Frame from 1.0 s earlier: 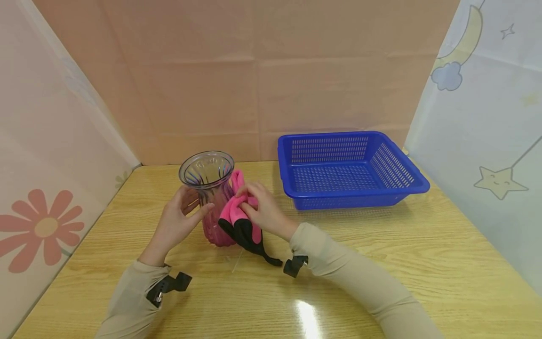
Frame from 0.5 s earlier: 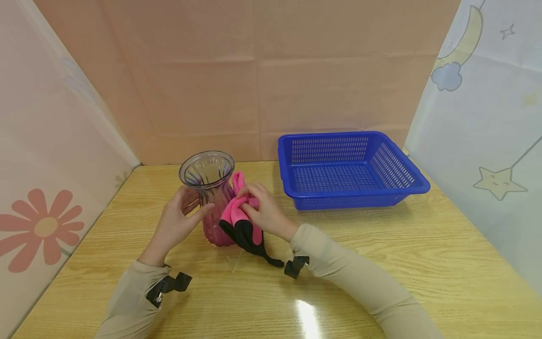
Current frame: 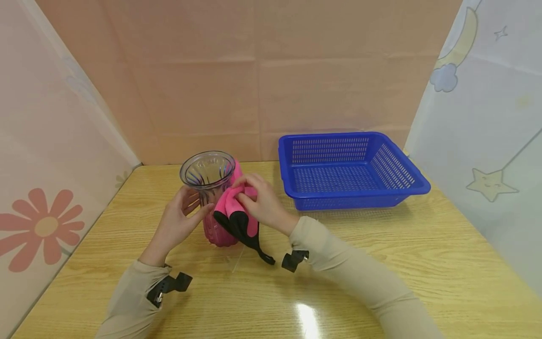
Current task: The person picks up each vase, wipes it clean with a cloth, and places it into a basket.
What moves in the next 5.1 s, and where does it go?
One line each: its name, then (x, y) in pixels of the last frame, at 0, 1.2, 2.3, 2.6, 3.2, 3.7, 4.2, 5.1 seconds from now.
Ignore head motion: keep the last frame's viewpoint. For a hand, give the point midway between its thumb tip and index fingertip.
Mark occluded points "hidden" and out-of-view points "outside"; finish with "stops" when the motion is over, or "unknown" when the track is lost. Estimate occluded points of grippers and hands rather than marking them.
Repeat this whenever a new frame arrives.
pink and black cloth: (238, 209) (240, 192) (240, 208) (242, 213) (243, 218) (244, 218) (241, 211) (239, 194)
right hand: (236, 193) (243, 175) (237, 193) (239, 198) (243, 204) (243, 204) (239, 197) (242, 178)

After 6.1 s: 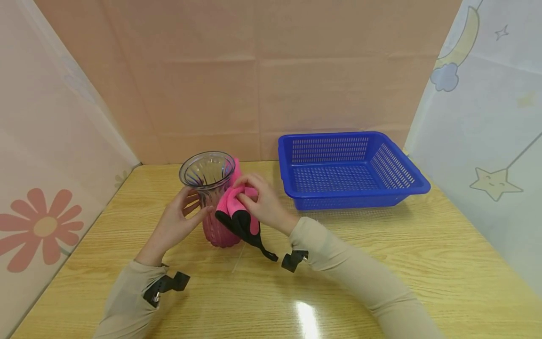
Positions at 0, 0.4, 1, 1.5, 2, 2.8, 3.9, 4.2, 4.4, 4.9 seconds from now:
pink and black cloth: (239, 208) (241, 215) (242, 218) (242, 217) (239, 209) (239, 194) (242, 189) (242, 189) (241, 190) (239, 196)
right hand: (237, 193) (239, 199) (243, 204) (243, 203) (238, 195) (241, 178) (243, 172) (243, 173) (243, 174) (239, 182)

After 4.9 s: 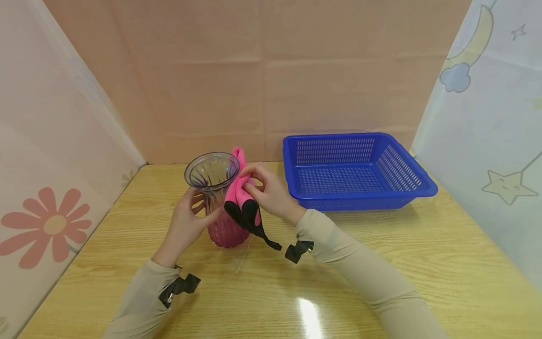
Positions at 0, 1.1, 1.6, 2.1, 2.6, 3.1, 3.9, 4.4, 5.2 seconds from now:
pink and black cloth: (244, 197) (247, 212) (250, 217) (251, 219) (251, 219) (249, 215) (243, 202) (245, 192) (243, 201)
right hand: (244, 182) (245, 197) (248, 202) (250, 206) (251, 207) (247, 201) (243, 187) (248, 177) (242, 185)

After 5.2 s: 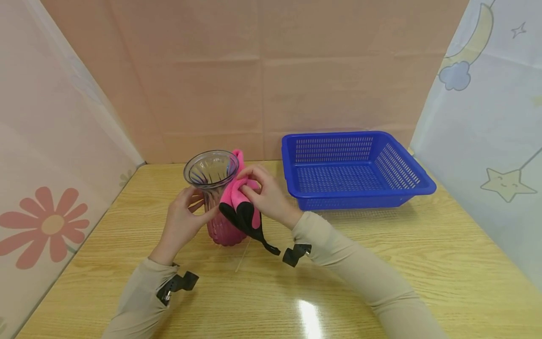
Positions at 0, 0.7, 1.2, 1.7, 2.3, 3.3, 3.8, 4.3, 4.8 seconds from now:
pink and black cloth: (241, 200) (243, 208) (245, 212) (248, 217) (247, 217) (244, 195) (248, 188) (247, 192) (245, 198)
right hand: (240, 184) (240, 192) (244, 198) (248, 204) (247, 204) (246, 179) (251, 172) (248, 178) (244, 183)

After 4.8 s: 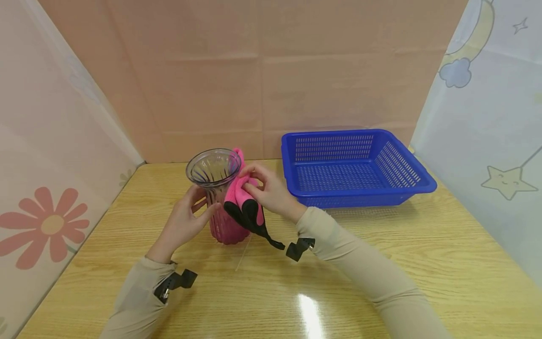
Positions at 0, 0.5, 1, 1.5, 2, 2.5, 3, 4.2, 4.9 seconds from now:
pink and black cloth: (245, 198) (246, 204) (247, 208) (249, 212) (250, 213) (249, 211) (246, 205) (245, 196) (244, 204)
right hand: (243, 182) (242, 188) (245, 194) (248, 198) (250, 199) (248, 197) (245, 190) (245, 180) (241, 189)

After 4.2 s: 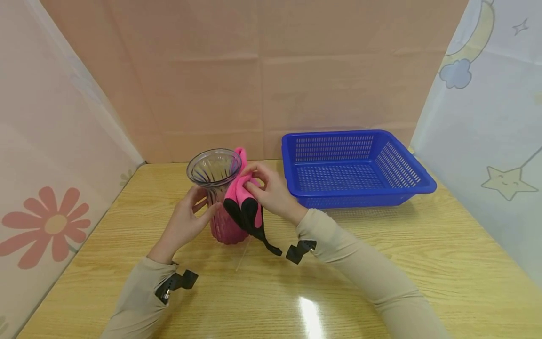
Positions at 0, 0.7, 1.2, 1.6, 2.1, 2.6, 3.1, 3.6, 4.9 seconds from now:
pink and black cloth: (245, 196) (244, 204) (247, 209) (248, 211) (250, 214) (250, 214) (248, 209) (244, 200) (250, 189)
right hand: (245, 181) (242, 189) (245, 194) (247, 197) (249, 200) (249, 200) (246, 194) (244, 185) (252, 173)

